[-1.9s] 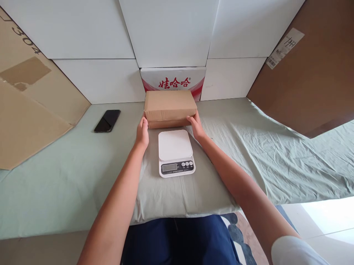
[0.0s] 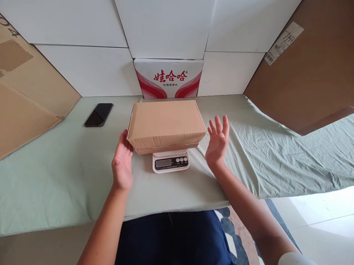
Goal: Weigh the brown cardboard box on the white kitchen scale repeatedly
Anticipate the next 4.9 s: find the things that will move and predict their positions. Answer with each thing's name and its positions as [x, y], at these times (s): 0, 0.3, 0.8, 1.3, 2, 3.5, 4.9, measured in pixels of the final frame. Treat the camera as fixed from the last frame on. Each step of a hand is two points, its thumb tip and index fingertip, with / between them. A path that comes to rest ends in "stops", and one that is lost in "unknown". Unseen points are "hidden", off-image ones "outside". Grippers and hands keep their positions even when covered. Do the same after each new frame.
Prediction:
small brown cardboard box: [166, 127] [166, 127] [166, 127] [167, 127] [166, 100] [166, 100] [167, 126]
left hand: [115, 158]/[126, 132] [115, 157]/[126, 132] [119, 154]/[132, 133] [123, 158]/[134, 134] [130, 109]/[142, 101] [133, 117]/[142, 109] [123, 159]/[138, 136]
right hand: [217, 133]/[222, 116] [213, 130]/[214, 118] [205, 129]/[205, 119] [207, 137]/[205, 123] [185, 106]/[192, 92] [189, 112]/[190, 98] [192, 141]/[195, 124]

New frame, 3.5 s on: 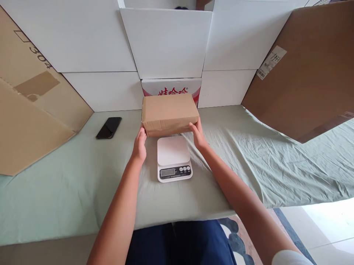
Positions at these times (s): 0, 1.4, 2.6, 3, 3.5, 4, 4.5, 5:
small brown cardboard box: [170, 115] [171, 138] [171, 139] [171, 138] [171, 121] stops
left hand: [141, 131]/[148, 123] [132, 169]/[145, 147] [128, 168]/[137, 145] [131, 167]/[143, 148] [139, 137]/[145, 126] [145, 126]/[150, 122] [144, 125]/[149, 121] [140, 125]/[146, 120]
right hand: [191, 125]/[191, 112] [194, 152]/[196, 135] [205, 148]/[205, 133] [200, 149]/[199, 133] [192, 131]/[197, 116] [186, 123]/[190, 112] [184, 125]/[189, 112] [188, 126]/[191, 114]

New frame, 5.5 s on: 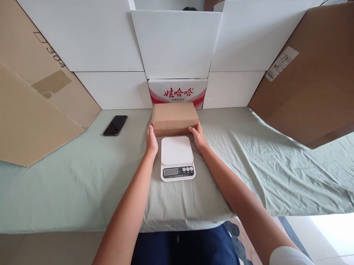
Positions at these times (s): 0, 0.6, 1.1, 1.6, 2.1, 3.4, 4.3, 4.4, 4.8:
small brown cardboard box: [175, 119] [175, 119] [175, 118] [175, 119] [178, 123] [177, 139] stops
left hand: [149, 124]/[156, 122] [147, 123]/[155, 120] [147, 123]/[154, 119] [151, 124]/[156, 119] [147, 145]/[153, 130] [143, 168]/[148, 147] [131, 167]/[139, 146] [134, 167]/[141, 146] [139, 167]/[146, 147]
right hand: [190, 128]/[190, 117] [190, 128]/[191, 116] [191, 127]/[191, 116] [189, 128]/[191, 116] [196, 145]/[202, 125] [197, 160]/[203, 137] [207, 153]/[211, 136] [205, 154]/[209, 136] [202, 156]/[205, 136]

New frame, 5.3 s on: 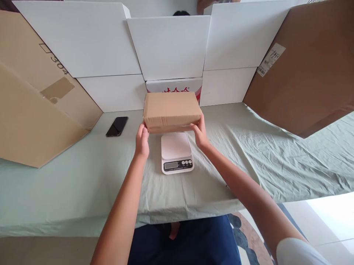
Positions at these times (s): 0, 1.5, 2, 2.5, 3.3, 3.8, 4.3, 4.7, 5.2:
small brown cardboard box: [172, 112] [172, 118] [172, 118] [172, 118] [173, 118] [175, 135] stops
left hand: [145, 129]/[149, 120] [138, 123]/[144, 119] [142, 123]/[147, 120] [145, 124]/[149, 121] [144, 143]/[149, 129] [146, 165]/[149, 147] unknown
right hand: [191, 125]/[195, 109] [192, 121]/[197, 113] [192, 121]/[196, 113] [191, 121]/[194, 113] [189, 141]/[197, 120] [194, 155]/[198, 135] [194, 153]/[198, 134] [202, 149]/[209, 130] [216, 138]/[219, 127]

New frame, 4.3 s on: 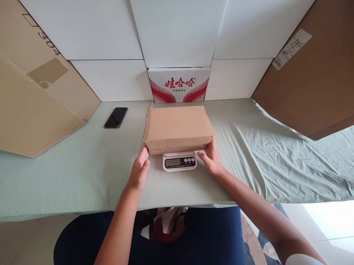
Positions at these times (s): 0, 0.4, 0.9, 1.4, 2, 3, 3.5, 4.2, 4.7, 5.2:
small brown cardboard box: [179, 130] [178, 130] [178, 130] [178, 130] [178, 130] [179, 103] [177, 110] [176, 110] [177, 109] [178, 105]
right hand: [198, 151]/[203, 130] [208, 147]/[216, 126] [222, 135]/[227, 124] [222, 134]/[225, 124] [207, 144]/[209, 125] [199, 118]/[205, 100] [191, 114]/[197, 102] [199, 113]/[203, 105] [194, 116]/[194, 105] [193, 117]/[197, 101]

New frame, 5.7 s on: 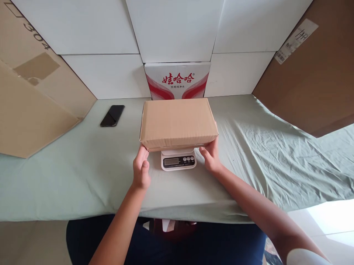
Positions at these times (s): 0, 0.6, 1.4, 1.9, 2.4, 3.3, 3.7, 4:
left hand: [146, 159]/[150, 138] [147, 156]/[150, 138] [138, 156]/[137, 136] [138, 154]/[138, 136] [139, 156]/[140, 137] [144, 155]/[148, 138] [146, 155]/[149, 138] [149, 149]/[153, 132]
right hand: [200, 147]/[212, 122] [198, 146]/[208, 124] [215, 136]/[223, 119] [214, 135]/[220, 119] [212, 135]/[216, 120] [211, 138]/[212, 122] [210, 138]/[209, 121] [205, 133]/[207, 117]

